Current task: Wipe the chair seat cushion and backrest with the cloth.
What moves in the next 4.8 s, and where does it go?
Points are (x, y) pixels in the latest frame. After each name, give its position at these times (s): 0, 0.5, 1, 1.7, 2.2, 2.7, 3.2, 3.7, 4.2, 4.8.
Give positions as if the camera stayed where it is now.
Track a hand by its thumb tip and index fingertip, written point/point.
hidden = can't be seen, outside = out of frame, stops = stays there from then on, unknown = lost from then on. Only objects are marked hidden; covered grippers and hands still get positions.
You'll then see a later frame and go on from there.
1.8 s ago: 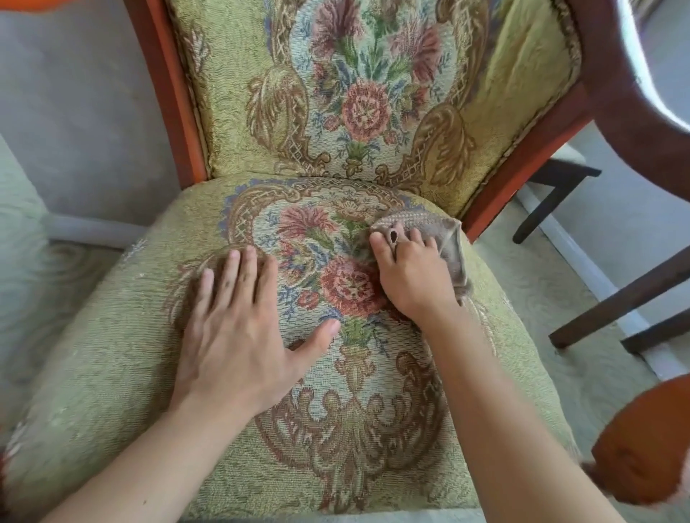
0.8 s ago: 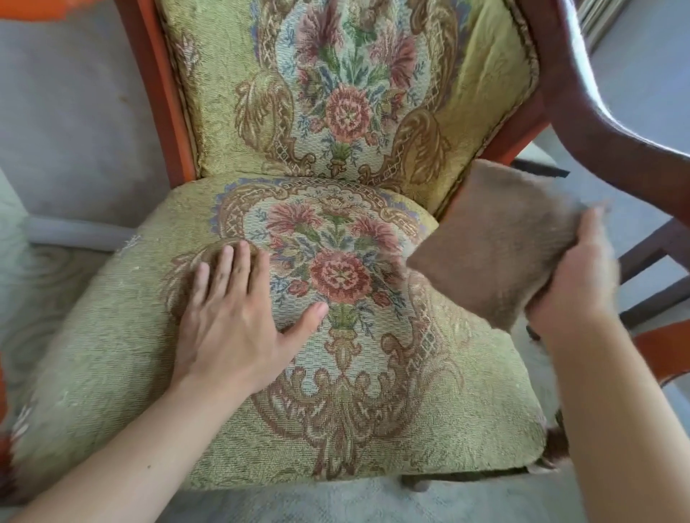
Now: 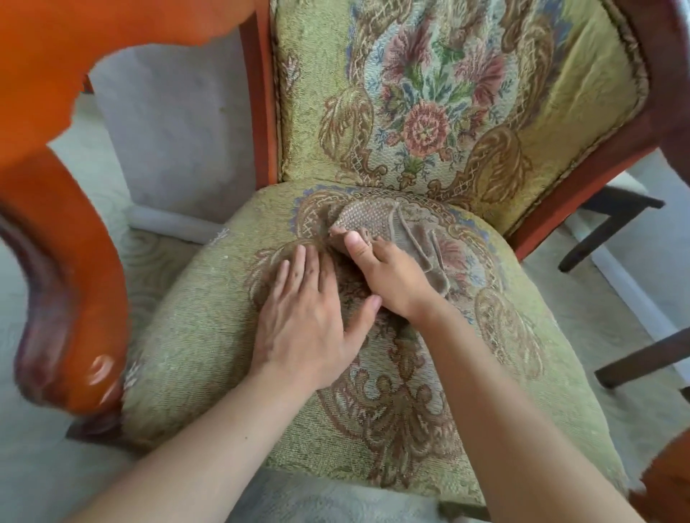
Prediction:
brown woven cloth: (394, 232) (312, 209) (259, 209) (209, 283) (223, 298) (366, 160) (255, 269) (232, 303) (214, 320) (182, 327)
left hand: (374, 293)/(325, 249) (348, 345)/(298, 278) (340, 355)/(306, 290) (349, 445)/(335, 383) (350, 457)/(349, 358) (327, 442)/(305, 351) (193, 498)/(153, 410) (203, 486)/(154, 404) (204, 488)/(150, 403) (210, 487)/(151, 412)
right hand: (343, 236)/(346, 251) (305, 164)/(293, 187) (189, 230)/(212, 224) (129, 328)/(142, 307) (179, 251)/(226, 287) (402, 78)/(365, 144) (174, 323)/(185, 284) (157, 389)/(150, 338) (239, 269)/(206, 322) (138, 369)/(193, 389)

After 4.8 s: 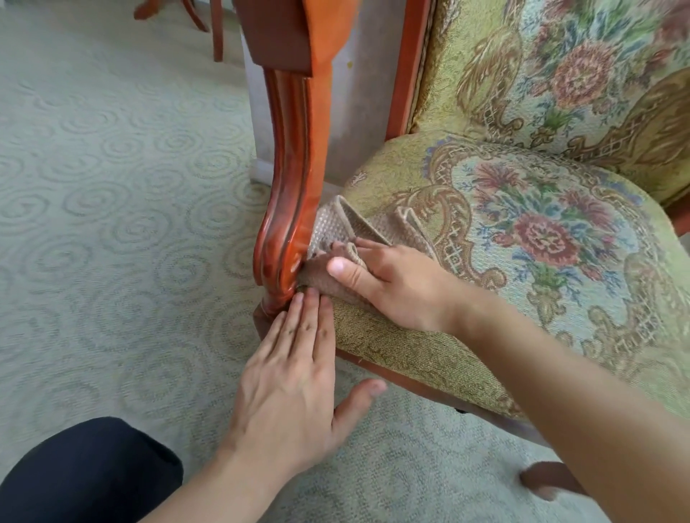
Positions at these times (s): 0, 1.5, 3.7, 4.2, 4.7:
brown woven cloth: (356, 237) outside hidden hidden outside
left hand: (372, 366)/(315, 307) (654, 267)/(603, 210) outside outside outside
right hand: (332, 260)/(352, 294) outside/(669, 245) unknown

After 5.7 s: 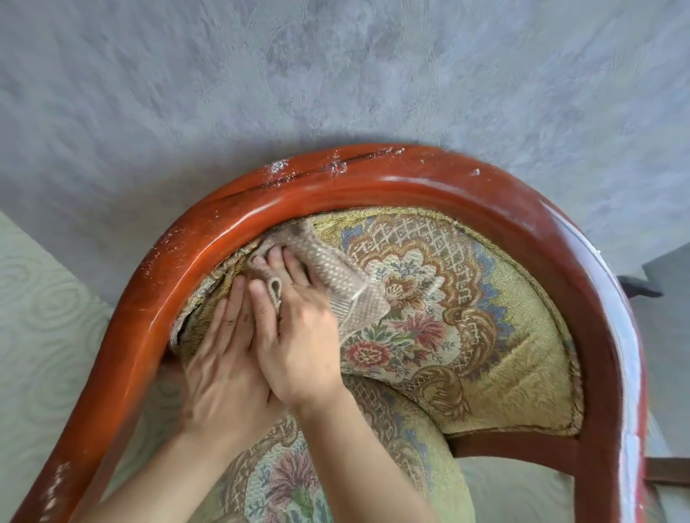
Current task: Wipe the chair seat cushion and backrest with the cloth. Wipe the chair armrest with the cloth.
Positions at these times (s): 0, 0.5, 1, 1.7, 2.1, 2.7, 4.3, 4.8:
brown woven cloth: (321, 272) (390, 275) (466, 278) (300, 285) (363, 334) (583, 383) (419, 370) (560, 349)
left hand: (289, 359)/(256, 286) (289, 338)/(251, 279) (292, 342)/(251, 282) (255, 399)/(226, 326) (295, 361)/(281, 299) (417, 292)/(414, 233) (333, 310)/(336, 259) (303, 213)/(226, 139)

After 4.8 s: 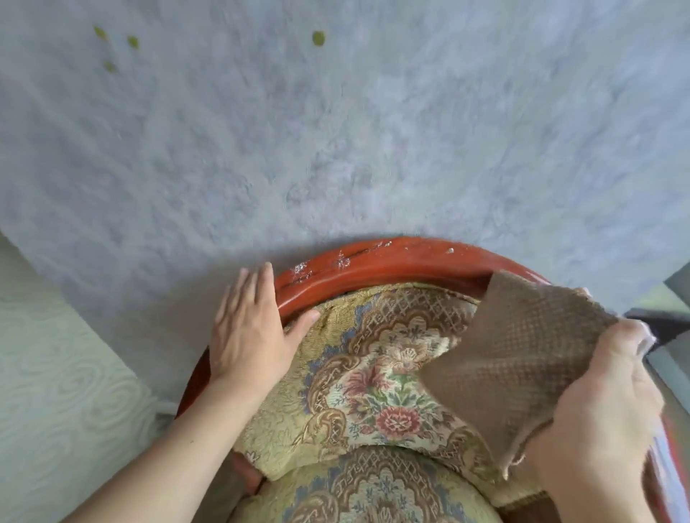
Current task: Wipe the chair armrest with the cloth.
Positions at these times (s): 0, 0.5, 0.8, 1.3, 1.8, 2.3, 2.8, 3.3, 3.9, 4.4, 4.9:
brown woven cloth: (547, 392) (664, 363) (637, 393) (607, 362) (515, 292) (464, 276) (366, 275) (352, 267) (305, 288) (223, 364) (200, 384)
left hand: (320, 300)/(261, 254) (308, 295)/(242, 256) (311, 292)/(245, 259) (310, 293)/(250, 259) (310, 294)/(247, 260) (310, 296)/(247, 264) (276, 293)/(250, 254) (270, 342)/(208, 304) outside/(57, 486) outside outside

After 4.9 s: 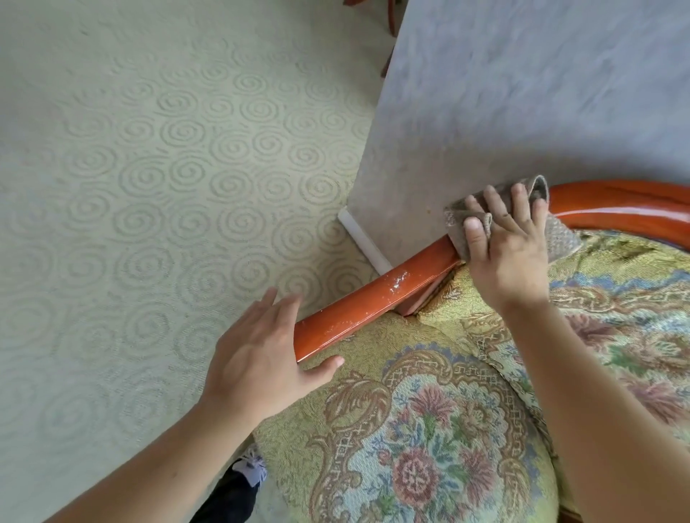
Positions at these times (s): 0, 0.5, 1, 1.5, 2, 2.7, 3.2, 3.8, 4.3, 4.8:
brown woven cloth: (515, 216) (409, 272) (428, 254) (354, 320) (380, 299) (411, 274) (443, 246) (323, 319) (297, 339) (383, 285)
left hand: (344, 355)/(291, 307) (344, 359)/(286, 307) (344, 353)/(285, 305) (344, 360)/(285, 312) (348, 369)/(297, 313) (331, 347)/(291, 307) (324, 337)/(288, 314) (227, 427)/(206, 340) (230, 467)/(201, 375) (329, 368)/(290, 299)
right hand: (475, 218)/(477, 198) (381, 278)/(376, 255) (404, 257)/(398, 245) (380, 272)/(347, 301) unknown

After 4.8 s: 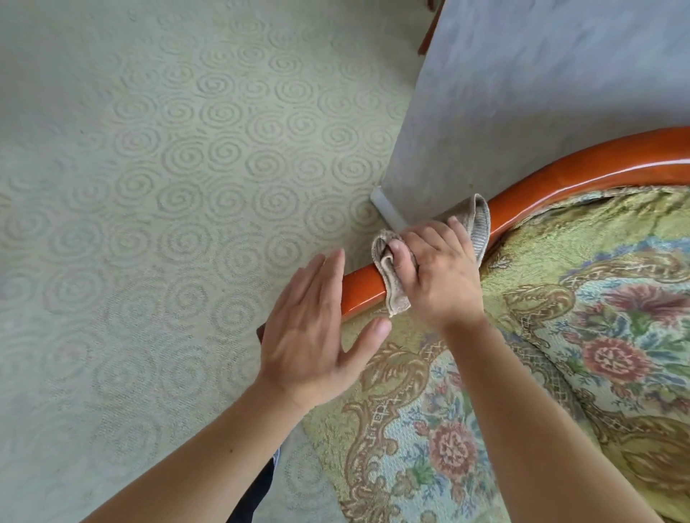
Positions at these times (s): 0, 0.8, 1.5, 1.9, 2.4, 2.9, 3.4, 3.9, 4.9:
brown woven cloth: (433, 243) (649, 150) outside outside outside outside outside outside outside
left hand: (383, 314)/(339, 252) (572, 212)/(514, 173) outside outside outside outside outside outside outside
right hand: (402, 239)/(403, 239) (578, 136)/(587, 148) outside outside outside outside outside unknown

